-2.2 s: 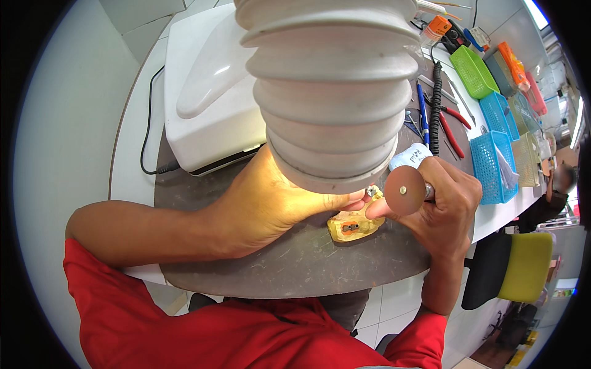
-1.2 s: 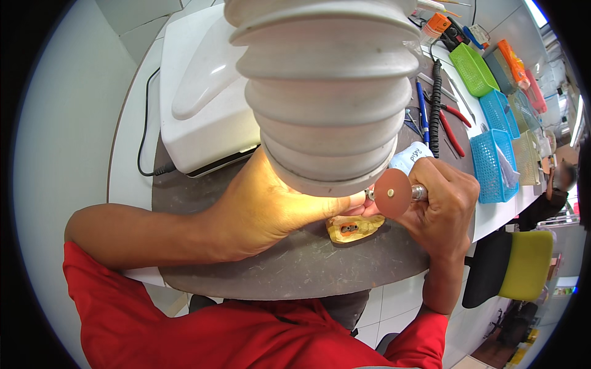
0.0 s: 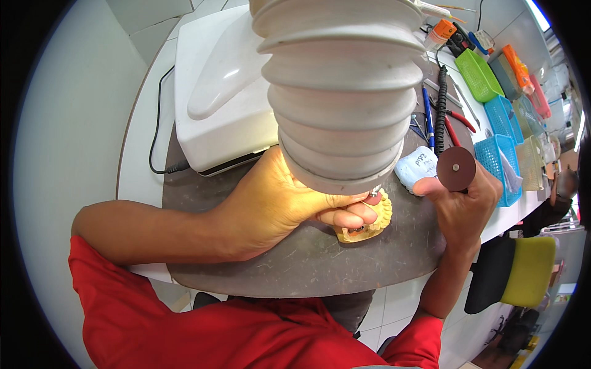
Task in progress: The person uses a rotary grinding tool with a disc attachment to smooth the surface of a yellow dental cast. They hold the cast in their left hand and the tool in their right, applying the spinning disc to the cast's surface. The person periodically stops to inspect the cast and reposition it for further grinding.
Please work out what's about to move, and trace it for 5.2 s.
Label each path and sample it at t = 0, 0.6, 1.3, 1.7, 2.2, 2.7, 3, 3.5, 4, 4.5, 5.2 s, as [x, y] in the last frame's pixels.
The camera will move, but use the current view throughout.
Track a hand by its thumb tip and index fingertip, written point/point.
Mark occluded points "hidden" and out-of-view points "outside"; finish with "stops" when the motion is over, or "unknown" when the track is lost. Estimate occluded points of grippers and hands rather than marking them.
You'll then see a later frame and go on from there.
rotary handpiece with coiled cord: [471, 180] [485, 174] [513, 223] [484, 225] [481, 211] [479, 240] [476, 244] stops
brown grinding disc on mandrel: [455, 168] [505, 102] [577, 176] [531, 159] [502, 128] [450, 87] [420, 89] [416, 91] stops
small metal dental crown piece: [375, 191] [329, 171] [313, 156] [313, 156] [313, 156] [313, 156] [313, 156] [313, 156] hidden hidden hidden
left hand: [365, 193]/[363, 174] [322, 180]/[333, 172] [454, 280]/[478, 232] [472, 266]/[473, 240] [483, 257]/[465, 241] [472, 271]/[464, 237] [470, 275]/[464, 243] [464, 283]/[459, 251] [466, 280]/[459, 250] [468, 278]/[460, 249] [471, 273]/[463, 246]
right hand: [403, 182]/[445, 174] [490, 144]/[486, 128] [543, 200]/[528, 164] [503, 231]/[479, 202] [501, 169]/[484, 174] [459, 86]/[457, 85] [438, 94]/[443, 86] [475, 125]/[472, 117] [464, 104]/[460, 101] [444, 100]/[443, 99] [406, 58]/[405, 56]

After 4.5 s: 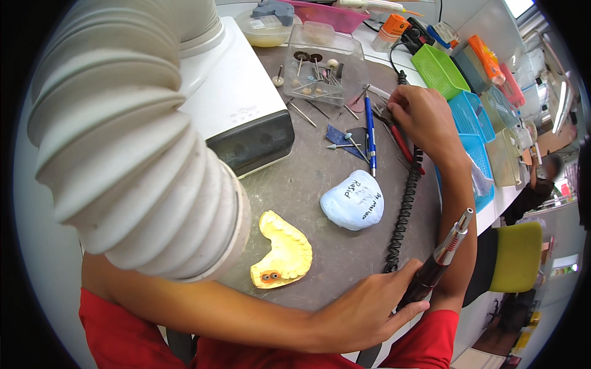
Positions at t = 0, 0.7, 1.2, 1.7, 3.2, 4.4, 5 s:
rotary handpiece with coiled cord: [435, 265] [433, 268] [438, 270] [438, 272] [441, 268] [360, 245] [356, 261]
small metal dental crown piece: hidden hidden hidden hidden hidden [220, 201] [232, 249]
clear plastic box of burs: [323, 67] [320, 68] [308, 72] [321, 70] [363, 124] stops
left hand: [426, 305]/[418, 272] [428, 301]/[421, 270] [427, 302]/[425, 270] [429, 305]/[423, 272] [425, 306]/[426, 270] [208, 213]/[229, 189] [233, 237]/[242, 218]
right hand: [396, 105]/[396, 104] [343, 66]/[343, 64] [314, 69]/[320, 67] [346, 40]/[346, 35] [478, 166]/[451, 164] [368, 247]/[362, 219] [343, 270]/[351, 252]

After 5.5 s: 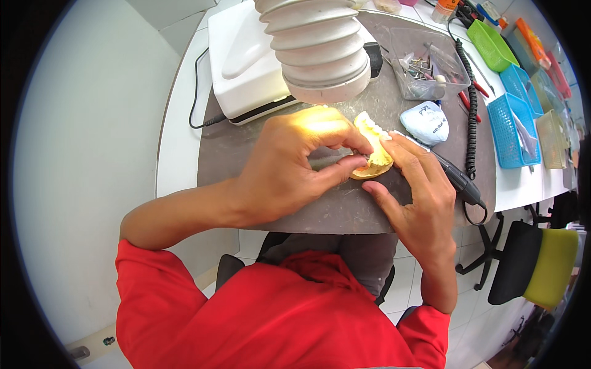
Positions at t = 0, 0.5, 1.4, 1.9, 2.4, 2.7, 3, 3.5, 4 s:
small metal dental crown piece: [362, 155] [364, 160] [361, 177] [363, 186] [364, 191] [360, 192] [362, 196] [362, 193] [344, 153]
yellow dental cast: [376, 148] [377, 147] [379, 155] [374, 161] [376, 169] [376, 172] [384, 181] [380, 174] [358, 141]
left hand: [354, 161]/[363, 150] [357, 168]/[364, 153] [350, 190]/[365, 163] [359, 203]/[367, 113] [350, 202]/[377, 129] [349, 201]/[381, 139] [350, 196]/[385, 160] [346, 196]/[380, 134] [334, 169]/[350, 126]
right hand: [372, 185]/[389, 145] [375, 184]/[388, 148] [374, 189]/[396, 141] [379, 191]/[390, 141] [380, 194]/[390, 148] [378, 190]/[395, 153] [379, 192]/[404, 166] [376, 195]/[402, 157] [428, 178]/[439, 156]

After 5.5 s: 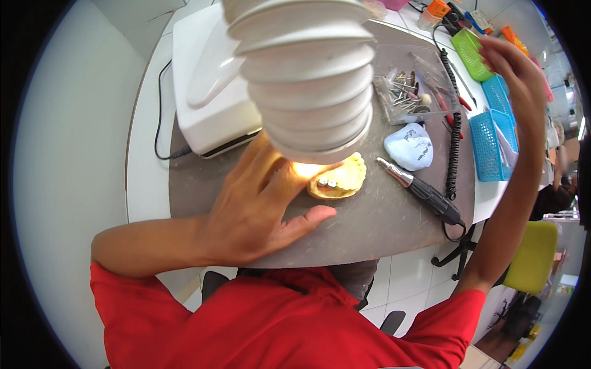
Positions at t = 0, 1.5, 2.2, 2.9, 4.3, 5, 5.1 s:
rotary handpiece with coiled cord: [422, 190] [379, 230] [379, 244] [444, 244] [385, 221] [392, 222] [391, 222]
brown grinding disc on mandrel: hidden [287, 233] [311, 235] [412, 166] [339, 234] [341, 249] [339, 249]
small metal dental crown piece: [327, 183] [327, 183] [327, 183] [327, 183] [335, 182] [340, 202] [339, 204]
yellow dental cast: [342, 178] [342, 178] [342, 178] [342, 178] [352, 170] [344, 182] [344, 186]
left hand: [322, 211]/[326, 165] [290, 244]/[309, 229] [314, 258]/[325, 221] [425, 270]/[432, 230] [321, 187]/[329, 162] [328, 222]/[337, 142] [327, 226]/[346, 146]
right hand: [492, 51]/[481, 40] [391, 229]/[386, 216] [396, 240]/[383, 218] [424, 230]/[450, 192] [363, 194]/[366, 180] [374, 196]/[370, 179] [377, 199]/[370, 180]

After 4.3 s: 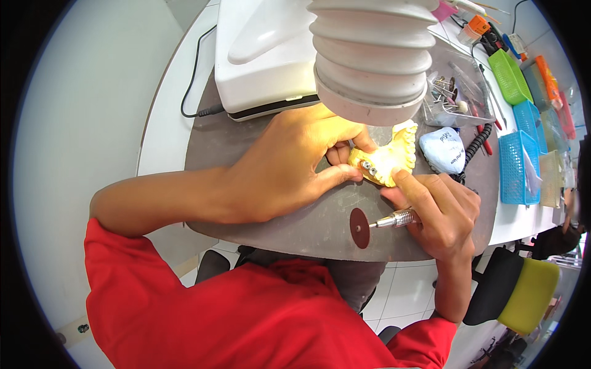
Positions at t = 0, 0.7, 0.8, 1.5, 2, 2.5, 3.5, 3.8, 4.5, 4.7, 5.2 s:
rotary handpiece with coiled cord: [417, 215] [418, 224] [416, 223] [416, 227] [408, 220] [447, 199] [458, 172] [459, 172] [440, 164] stops
brown grinding disc on mandrel: [360, 228] [360, 244] [358, 243] [363, 248] [351, 235] [414, 193] [436, 166] [437, 168] [412, 160] stops
small metal dental crown piece: [368, 168] [371, 189] [370, 191] [367, 179] [366, 174] [370, 143] [367, 152] [376, 153] [380, 153] stops
yellow dental cast: [390, 157] [377, 168] [376, 172] [381, 169] [382, 164] [399, 160] stops
left hand: [351, 173]/[364, 148] [352, 211]/[377, 126] [350, 216]/[386, 132] [345, 200]/[369, 170] [353, 182]/[363, 167] [358, 146]/[366, 136] [357, 177]/[373, 119] [367, 166]/[377, 123] [369, 155]/[381, 146] [368, 154]/[380, 147] [371, 158]/[384, 145]
right hand: [392, 191]/[399, 174] [403, 193]/[403, 173] [406, 197]/[404, 174] [390, 203]/[402, 178] [384, 203]/[393, 178] [419, 187]/[442, 155] [408, 162]/[449, 164] [403, 165]/[448, 161] [375, 176]/[433, 163] stops

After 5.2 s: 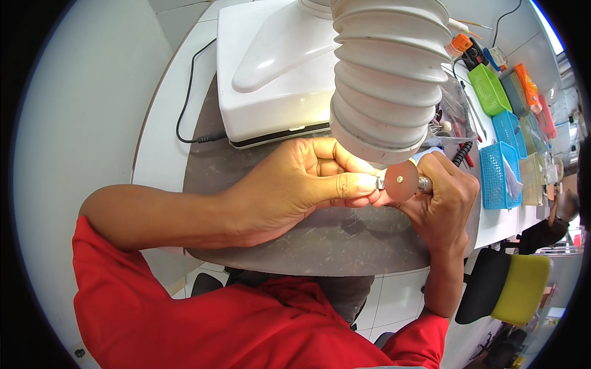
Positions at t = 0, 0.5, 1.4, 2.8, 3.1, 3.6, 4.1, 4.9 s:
rotary handpiece with coiled cord: [426, 184] [425, 186] [396, 162] [429, 181] stops
brown grinding disc on mandrel: [401, 180] [400, 182] [348, 167] [404, 184] stops
small metal dental crown piece: [380, 184] [381, 186] [340, 196] [381, 178] stops
white corrugated suction hose: [390, 85] [390, 85] [329, 75] [388, 92] stops
left hand: [368, 185]/[377, 170] [367, 192]/[376, 168] [334, 205]/[335, 183] [369, 176]/[384, 171] [370, 181]/[383, 172] [372, 181]/[381, 179] stops
right hand: [369, 197]/[423, 184] [369, 197]/[421, 183] [404, 151]/[370, 107] [381, 194]/[406, 156] [383, 189]/[404, 157] [383, 184]/[404, 155] [379, 188]/[404, 153] [376, 187]/[412, 163]

